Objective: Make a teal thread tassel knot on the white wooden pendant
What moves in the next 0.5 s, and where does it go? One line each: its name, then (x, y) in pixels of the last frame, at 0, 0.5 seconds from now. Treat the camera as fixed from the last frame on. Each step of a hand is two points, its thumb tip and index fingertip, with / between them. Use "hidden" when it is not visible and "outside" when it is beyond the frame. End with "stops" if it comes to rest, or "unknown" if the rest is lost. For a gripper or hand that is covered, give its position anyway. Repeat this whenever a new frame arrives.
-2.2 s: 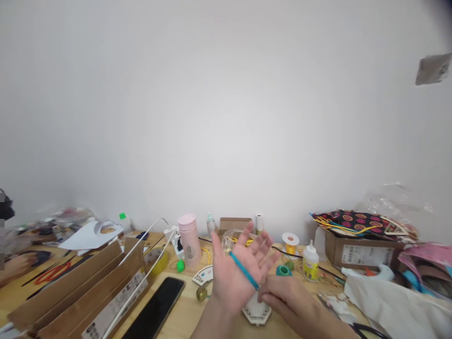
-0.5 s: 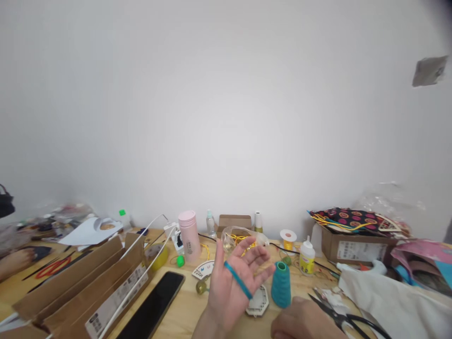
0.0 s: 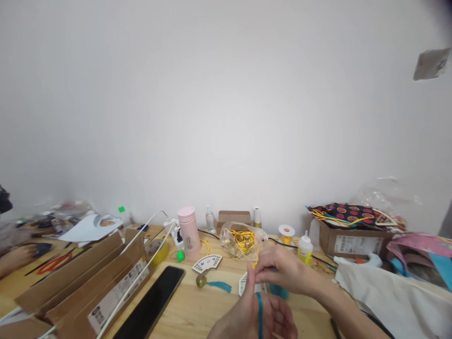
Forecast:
looped bundle of teal thread: (260, 314) (256, 277)
left hand: (249, 264)/(291, 324) (238, 236)/(267, 267)
right hand: (253, 280)/(256, 283) (264, 285)/(264, 299)

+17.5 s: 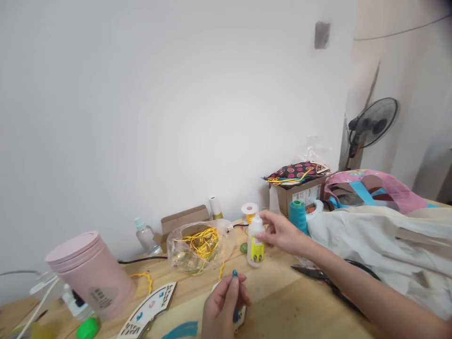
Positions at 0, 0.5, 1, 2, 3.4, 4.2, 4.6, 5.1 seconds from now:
white glue bottle with yellow label: (256, 241) (270, 214) stops
looped bundle of teal thread: (235, 297) (236, 297) (235, 296) hidden (229, 292) (239, 284) stops
thin gold string: (264, 238) (264, 238) (253, 240) (269, 288) (251, 271) (251, 282) (251, 283) (252, 274)
right hand: (256, 229)/(255, 218) (274, 208)/(271, 194) (247, 235)/(249, 231) (255, 272)/(255, 276) (253, 274)/(253, 284) (253, 284)/(252, 291) (255, 286)/(253, 295) (256, 276)/(254, 281)

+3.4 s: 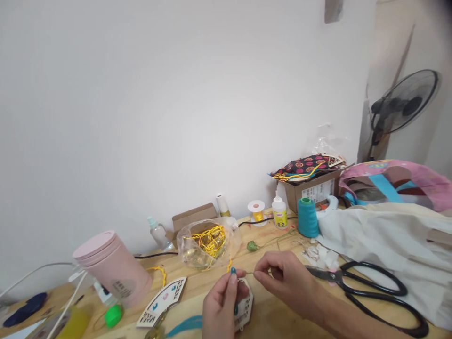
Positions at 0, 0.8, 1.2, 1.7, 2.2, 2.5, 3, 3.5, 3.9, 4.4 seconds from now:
looped bundle of teal thread: (234, 291) (244, 283) (244, 282) (244, 282) (244, 283) (246, 284) stops
thin gold string: (253, 274) (252, 285) (252, 286) (253, 277) (251, 280) (253, 280) stops
left hand: (241, 275)/(244, 272) (251, 280)/(258, 275) (250, 281)/(256, 275) (250, 279)/(258, 291) (250, 280)/(255, 302) (251, 281)/(258, 289) (256, 283)/(261, 300) (255, 283)/(262, 296) (253, 282)/(259, 290) (253, 283)/(259, 301)
right hand: (258, 274)/(258, 285) (258, 286)/(256, 292) (259, 288)/(257, 296) (261, 277)/(259, 281) (259, 285)/(253, 287) (262, 286)/(259, 293) (262, 287)/(262, 294) (259, 283)/(260, 292) (258, 290)/(255, 291) (256, 285)/(258, 294)

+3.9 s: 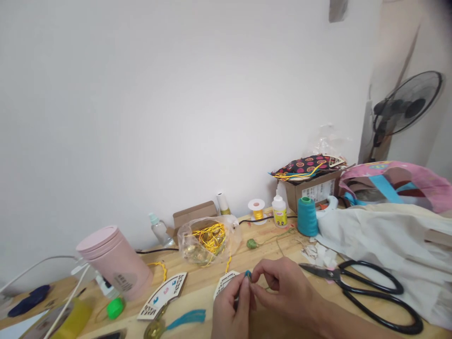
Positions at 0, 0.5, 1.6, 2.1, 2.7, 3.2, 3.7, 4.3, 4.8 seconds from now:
looped bundle of teal thread: (245, 281) (247, 280) (247, 287) (246, 291) (243, 287) (242, 285) (239, 279) (238, 279) (243, 288)
thin gold string: (252, 279) (254, 278) (258, 266) (255, 270) (259, 258) (258, 274) (246, 272) (248, 274) (261, 287)
left hand: (252, 277)/(257, 286) (252, 279)/(257, 296) (253, 278)/(260, 291) (258, 281)/(262, 283) (253, 277)/(258, 281) (249, 276)/(256, 280) (244, 273)/(248, 281) (245, 275)/(251, 276) (255, 281)/(258, 287)
right hand: (257, 286)/(253, 287) (255, 281)/(256, 289) (257, 250)/(263, 262) (254, 252)/(256, 267) (265, 234)/(268, 245) (257, 261)/(253, 262) (250, 281)/(247, 279) (253, 271)/(251, 281) (256, 268)/(258, 273)

